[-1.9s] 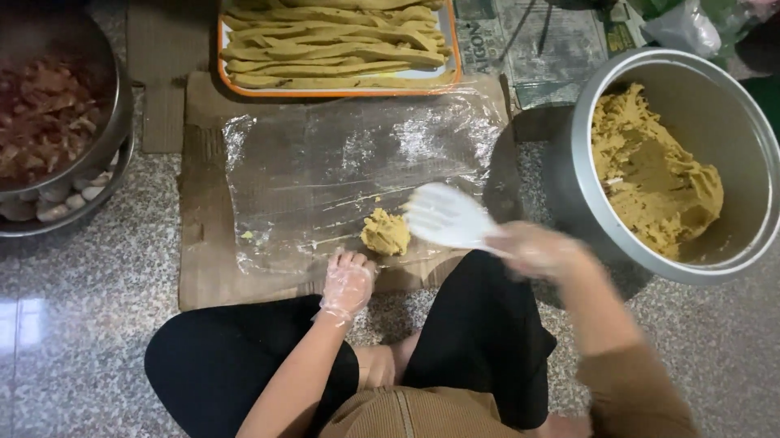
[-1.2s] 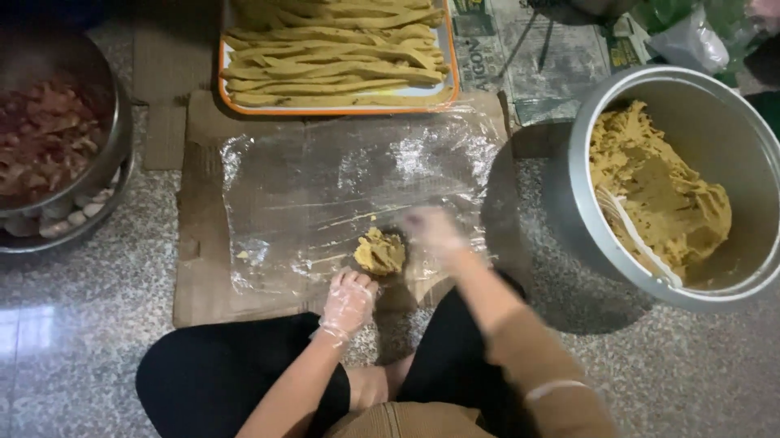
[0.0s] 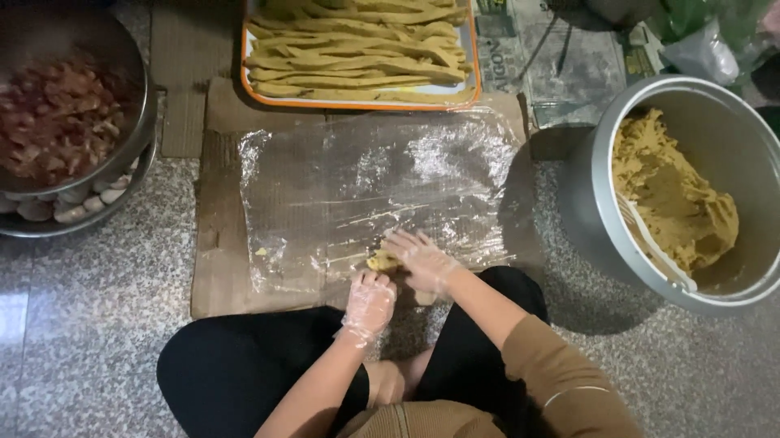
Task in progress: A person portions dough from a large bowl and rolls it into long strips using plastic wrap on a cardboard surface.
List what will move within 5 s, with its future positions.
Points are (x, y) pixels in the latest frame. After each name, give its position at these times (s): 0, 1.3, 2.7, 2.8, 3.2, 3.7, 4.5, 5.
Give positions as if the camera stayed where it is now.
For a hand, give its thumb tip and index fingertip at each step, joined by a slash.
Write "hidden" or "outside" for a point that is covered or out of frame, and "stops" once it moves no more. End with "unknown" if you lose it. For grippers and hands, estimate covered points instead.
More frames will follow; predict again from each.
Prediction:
portion of yellow dough: (386, 258) hidden (392, 231) (392, 232) (397, 226) (394, 226) (394, 233) (389, 238)
clear plastic wrap sheet: (375, 197) (383, 180) (391, 185) (392, 188) (388, 181) (394, 176) (386, 183) (381, 182)
left hand: (389, 294)/(390, 292) (390, 242)/(388, 221) (360, 242)/(362, 238) (354, 241)/(357, 238) (359, 226)/(352, 211) (358, 149)/(357, 133) (365, 256)/(371, 225) (372, 247)/(375, 229)
right hand: (407, 280)/(384, 238) (397, 231)/(392, 215) (432, 219)/(427, 210) (433, 221)/(434, 216) (437, 230)/(445, 235) (433, 242)/(435, 237) (383, 255)/(383, 222) (410, 239)/(410, 232)

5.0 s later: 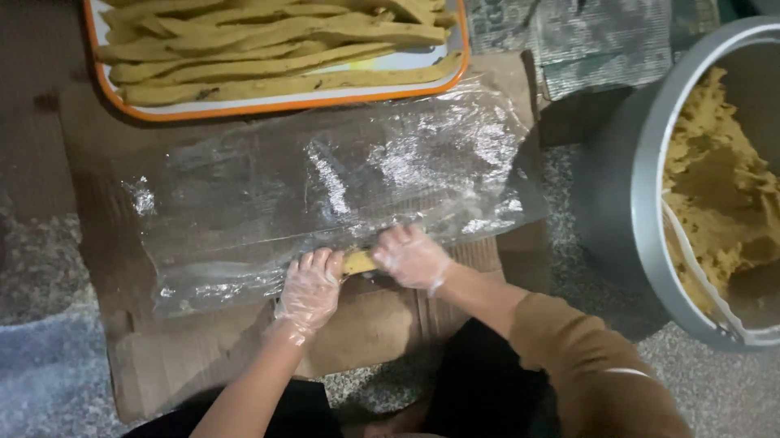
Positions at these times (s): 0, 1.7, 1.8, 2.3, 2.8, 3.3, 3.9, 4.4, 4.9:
portion of yellow dough: (358, 262) (357, 248) (357, 254) (358, 253) (343, 236) (351, 252) (351, 253) (366, 246) (355, 245)
clear plastic wrap sheet: (339, 197) (346, 185) (344, 189) (342, 193) (347, 181) (343, 194) stops
left hand: (338, 276)/(340, 253) (217, 300)/(212, 300) (182, 316)/(171, 313) (280, 282)/(278, 278) (323, 274)/(309, 239) (297, 281)/(297, 260) (295, 282)/(293, 268) (292, 279)/(292, 264) (435, 244)/(421, 213)
right hand: (385, 261)/(384, 252) (500, 221)/(504, 215) (493, 230)/(507, 218) (424, 233)/(430, 228) (407, 173)/(413, 162) (333, 264)/(327, 255) (421, 226)/(420, 221) (477, 202)/(480, 200) (532, 183)/(549, 179)

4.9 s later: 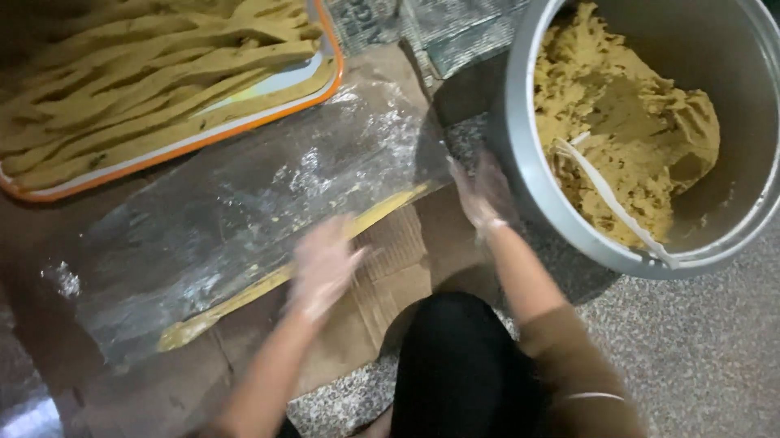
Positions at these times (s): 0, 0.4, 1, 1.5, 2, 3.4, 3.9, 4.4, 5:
portion of yellow dough: (296, 268) (311, 255) (338, 252) (335, 254) (332, 257) (306, 257) (292, 249) (308, 244) (303, 253)
clear plastic wrap sheet: (262, 225) (268, 213) (287, 205) (286, 208) (285, 208) (268, 219) (268, 202) (282, 194) (278, 203)
left hand: (366, 249)/(348, 222) (406, 207)/(398, 196) (346, 252)/(348, 235) (281, 296)/(283, 276) (208, 331)/(210, 324) (158, 334)/(161, 328) (169, 315)/(145, 301) (163, 341)/(155, 334) (160, 342)/(150, 340)
right hand: (453, 165)/(476, 156) (454, 160)/(464, 168) (459, 151)/(477, 163) (460, 147)/(472, 165) (463, 158)/(468, 156) (399, 173)/(406, 164) (303, 164)/(307, 147) (210, 308)/(198, 304) (355, 228)/(375, 206)

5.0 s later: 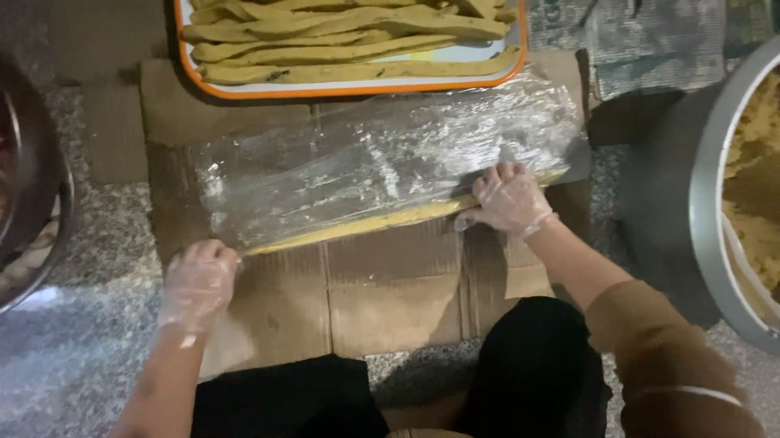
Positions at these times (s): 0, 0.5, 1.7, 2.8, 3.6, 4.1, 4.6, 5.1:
portion of yellow dough: (396, 219) (382, 225) (396, 215) (386, 205) (387, 199) (396, 201) (387, 201) (387, 201)
clear plastic wrap sheet: (390, 164) (382, 176) (387, 165) (386, 147) (382, 146) (401, 146) (402, 227) (391, 226)
left hand: (244, 262)/(233, 257) (308, 254)/(304, 241) (283, 267)/(286, 246) (261, 259)/(259, 231) (273, 218)/(244, 202) (244, 144)/(237, 138) (271, 362)/(276, 340) (289, 357)/(289, 346)
right hand: (459, 211)/(483, 196) (410, 222)/(411, 216) (548, 183)/(544, 174) (288, 235)/(281, 229) (540, 159)/(578, 135) (563, 72)/(561, 25) (603, 266)/(604, 250) (567, 228)/(572, 197)

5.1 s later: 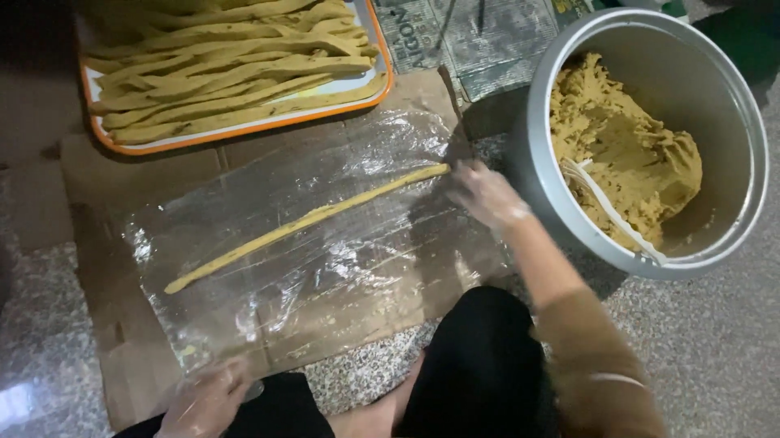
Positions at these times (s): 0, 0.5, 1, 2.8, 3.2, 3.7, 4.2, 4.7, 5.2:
left hand: (241, 386)/(240, 377) (248, 378)/(248, 368) (246, 372)/(245, 369) (234, 373)/(240, 377) (239, 360)/(246, 368) (247, 364)/(259, 366) (245, 366)/(256, 366) (244, 361)/(256, 360) (216, 355)/(218, 335)
right hand: (454, 202)/(453, 178) (444, 170)/(442, 163) (510, 158)/(517, 157) (610, 142)/(604, 146) (254, 276)/(243, 271) (215, 304)/(201, 271) (188, 299)/(186, 257) (204, 280)/(197, 248) (435, 250)/(415, 218)

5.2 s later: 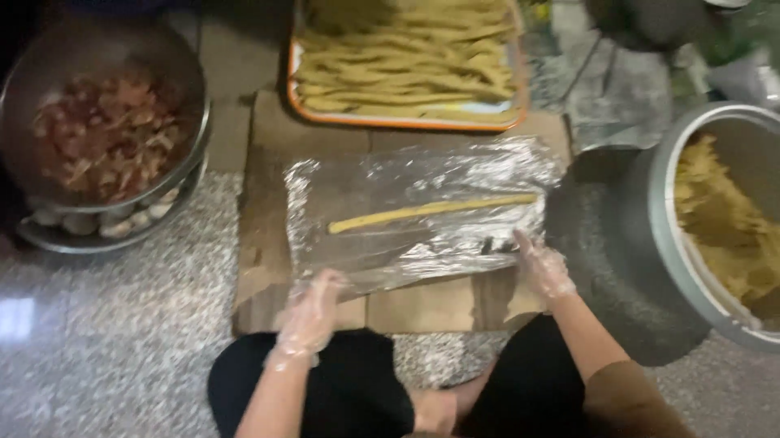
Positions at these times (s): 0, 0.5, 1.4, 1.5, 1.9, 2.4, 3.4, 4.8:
white plastic rice paddle: hidden (694, 272) (694, 272) (694, 272) (694, 272) (694, 272) hidden (718, 233)
portion of yellow dough: (433, 208) (439, 219) (432, 163) (427, 141) (414, 95) (419, 91) hidden hidden
clear plastic wrap sheet: (420, 217) (422, 214) (424, 169) (419, 146) (407, 101) (408, 100) (422, 96) (396, 218)
left hand: (335, 293)/(339, 278) (295, 264)/(303, 255) (291, 174)/(295, 170) (283, 152)/(289, 149) (273, 106)/(292, 98) (272, 99)/(287, 95) (262, 84)/(282, 72) (426, 314)/(421, 268)
right hand: (522, 265)/(510, 232) (543, 235)/(546, 238) (547, 164)/(544, 159) (554, 145)/(552, 145) (533, 107)/(534, 108) (544, 111)/(540, 107) (582, 105)/(578, 90) (738, 269)/(731, 276)

